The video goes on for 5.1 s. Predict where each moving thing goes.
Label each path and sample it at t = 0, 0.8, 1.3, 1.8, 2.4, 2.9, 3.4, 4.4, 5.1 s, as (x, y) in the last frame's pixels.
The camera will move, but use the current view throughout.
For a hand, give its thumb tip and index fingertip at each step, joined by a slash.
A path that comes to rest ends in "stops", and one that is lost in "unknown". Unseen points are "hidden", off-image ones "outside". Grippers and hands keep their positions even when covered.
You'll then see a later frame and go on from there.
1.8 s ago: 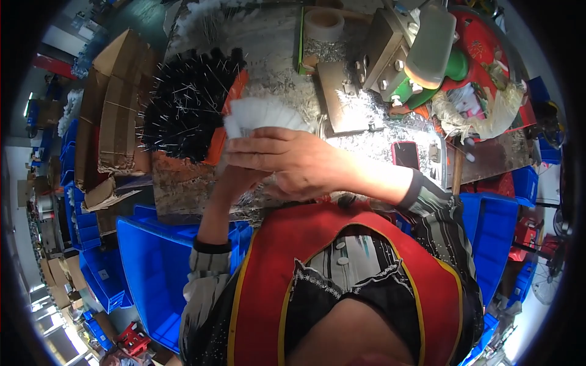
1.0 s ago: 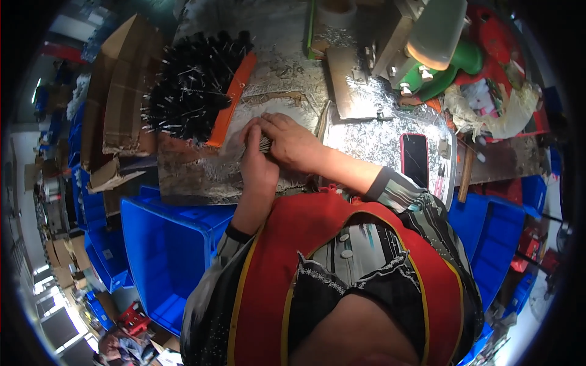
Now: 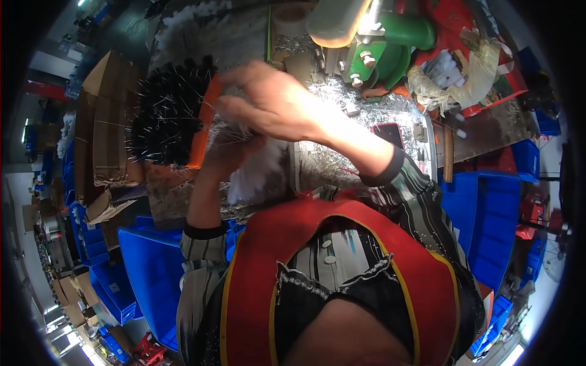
bunch of white-bristled wire brushes: (249, 148) (279, 130) (278, 126) (284, 113) (285, 111) (281, 109) (282, 108) (289, 107) (289, 107)
left hand: (264, 137)/(263, 130) (277, 112)/(280, 106) (270, 102)/(273, 99) (282, 93)/(281, 90) (281, 89)/(281, 87) (280, 91)/(276, 86) (278, 90)/(276, 85) (287, 90)/(284, 84) (287, 86)/(283, 81)
right hand: (223, 105)/(229, 83) (417, 114)/(431, 109) (455, 78)/(453, 81) (454, 78)/(453, 80) (443, 83)/(445, 84) (458, 72)/(458, 77) (460, 73)/(458, 81) (459, 74)/(457, 77) (461, 72)/(460, 82)

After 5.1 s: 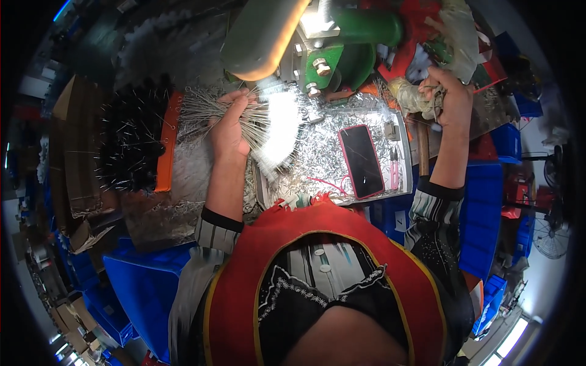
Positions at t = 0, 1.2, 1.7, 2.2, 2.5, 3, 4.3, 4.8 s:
left hand: (245, 99)/(241, 94) (253, 92)/(246, 89) (252, 89)/(245, 89) (247, 98)/(239, 91) (242, 97)/(232, 93) (241, 97)/(232, 92) (255, 96)/(250, 87) (257, 97)/(252, 86)
right hand: (434, 67)/(434, 78) (435, 66)/(434, 76) (414, 80)/(415, 80) (431, 68)/(430, 75) (431, 71)/(430, 75) (421, 77)/(420, 81) (432, 69)/(431, 76) (421, 78)/(422, 79)

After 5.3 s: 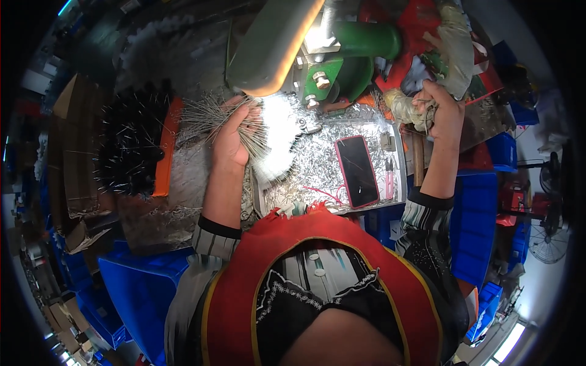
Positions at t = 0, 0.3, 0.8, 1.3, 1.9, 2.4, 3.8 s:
left hand: (246, 109)/(241, 99) (246, 108)/(241, 99) (245, 102)/(236, 96) (251, 105)/(244, 93) (244, 105)/(236, 95) (240, 103)/(229, 95) (252, 108)/(246, 100)

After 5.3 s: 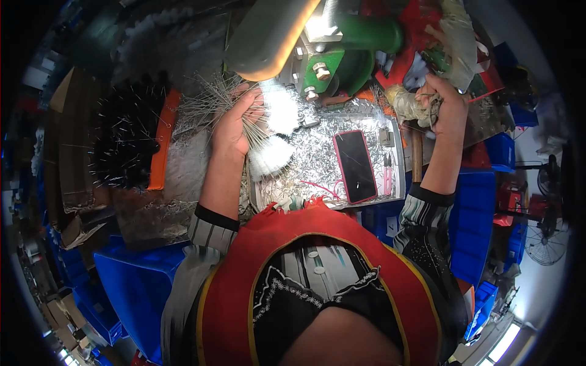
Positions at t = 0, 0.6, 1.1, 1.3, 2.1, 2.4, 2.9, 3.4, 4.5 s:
right hand: (431, 76)/(431, 84) (434, 75)/(433, 85) (426, 81)/(424, 86) (430, 81)/(427, 81) (419, 87)/(418, 87) (431, 78)/(431, 93) (432, 76)/(431, 86) (427, 81)/(430, 97) (418, 88)/(417, 90)

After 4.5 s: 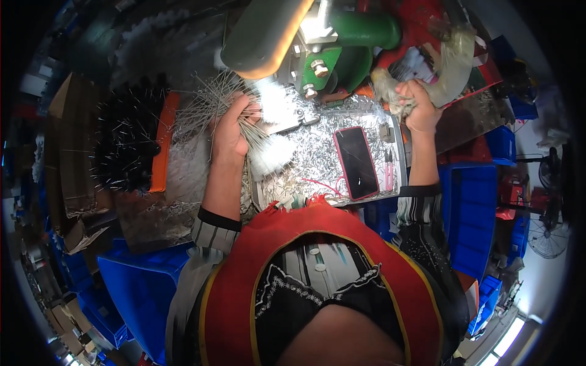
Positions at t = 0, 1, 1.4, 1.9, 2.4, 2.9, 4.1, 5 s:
right hand: (412, 80)/(411, 83) (425, 69)/(423, 71) (412, 78)/(411, 88) (423, 70)/(423, 75) (421, 73)/(420, 83) (425, 68)/(423, 71) (421, 75)/(418, 77) (422, 71)/(422, 76)

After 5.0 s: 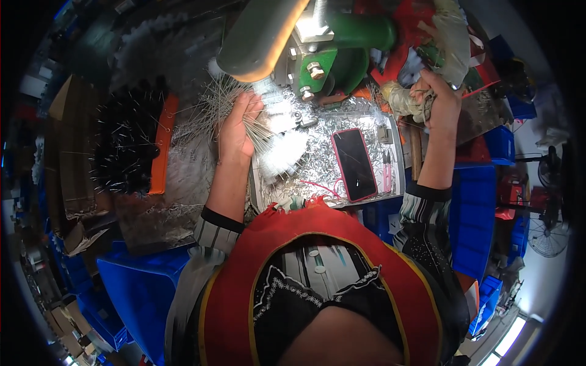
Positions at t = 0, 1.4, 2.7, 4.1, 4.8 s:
bunch of white-bristled wire brushes: (249, 117) (239, 117) (237, 120) (239, 113) (233, 112)
left hand: (245, 93)/(251, 92) (224, 92)/(232, 91) (247, 115)/(245, 108) (240, 100)/(239, 95) (227, 101)/(226, 98)
right hand: (423, 74)/(423, 79) (388, 108)/(392, 109) (277, 111)/(277, 109) (428, 74)/(426, 86) (428, 73)/(423, 76)

